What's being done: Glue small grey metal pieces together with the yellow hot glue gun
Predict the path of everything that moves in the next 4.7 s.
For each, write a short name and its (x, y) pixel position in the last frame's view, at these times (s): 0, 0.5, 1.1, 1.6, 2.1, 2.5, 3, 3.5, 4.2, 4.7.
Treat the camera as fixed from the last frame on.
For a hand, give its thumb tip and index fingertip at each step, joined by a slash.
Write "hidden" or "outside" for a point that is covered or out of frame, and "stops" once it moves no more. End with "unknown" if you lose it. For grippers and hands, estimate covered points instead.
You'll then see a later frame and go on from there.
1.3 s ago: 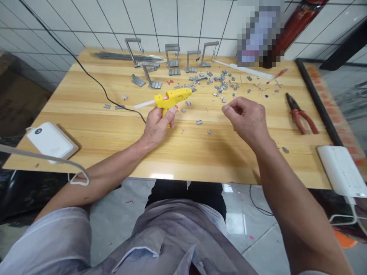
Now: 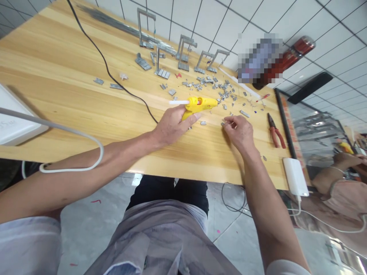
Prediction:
yellow hot glue gun: (199, 105) (200, 106) (197, 102) (194, 102) (193, 101) (194, 103) (193, 101) (191, 99) (185, 134) (187, 138)
small grey metal piece: (203, 123) (203, 123) (203, 123) (203, 123) (203, 123) (202, 124) (207, 125) (202, 134) stops
left hand: (200, 114)/(192, 123) (200, 115)/(189, 125) (199, 111)/(190, 120) (197, 111)/(188, 119) (200, 109)/(185, 121) (198, 113)/(188, 120) (198, 110)/(185, 119) (196, 107)/(184, 116) (183, 141)/(179, 140) (187, 144)/(180, 141)
right hand: (227, 125)/(223, 122) (226, 128)/(222, 125) (230, 119)/(227, 123) (242, 104)/(240, 103) (215, 120)/(209, 120) (208, 124)/(202, 124) (210, 126)/(208, 129) (210, 132)/(204, 130) (208, 133)/(202, 131) (206, 133)/(201, 132)

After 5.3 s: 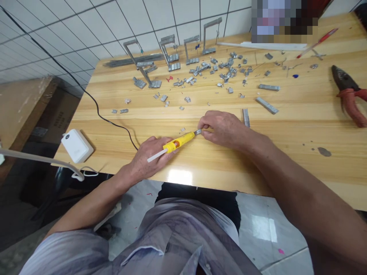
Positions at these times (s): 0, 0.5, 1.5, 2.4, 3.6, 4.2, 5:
yellow hot glue gun: (178, 143) (179, 143) (178, 143) (178, 141) (174, 136) (174, 134) (175, 133)
left hand: (176, 149)/(176, 146) (176, 149)/(175, 147) (175, 149)/(175, 145) (174, 148)/(174, 145) (175, 143)/(158, 154) (175, 142)/(160, 152) (175, 141)/(166, 150)

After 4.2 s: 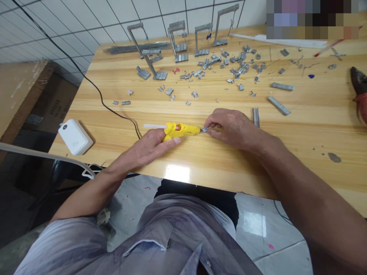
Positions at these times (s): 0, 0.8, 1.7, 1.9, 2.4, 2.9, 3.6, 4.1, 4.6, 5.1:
yellow hot glue gun: (180, 131) (181, 129) (181, 126) (182, 126) (173, 120) (102, 85) (118, 92) (116, 95) stops
left hand: (181, 139)/(165, 148) (182, 138)/(171, 147) (180, 136)/(170, 143) (181, 137)/(171, 143) (174, 131)/(166, 138) (106, 94)/(107, 106) (123, 97)/(119, 106) (123, 99)/(118, 110) (121, 102)/(118, 111) (119, 101)/(115, 110)

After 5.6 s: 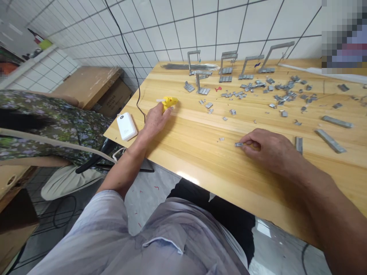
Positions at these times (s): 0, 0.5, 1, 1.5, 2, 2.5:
yellow hot glue gun: (169, 102) (164, 99) (162, 99) (163, 98) stops
left hand: (171, 107)/(165, 113) (167, 102)/(160, 110) (163, 104)/(158, 111) stops

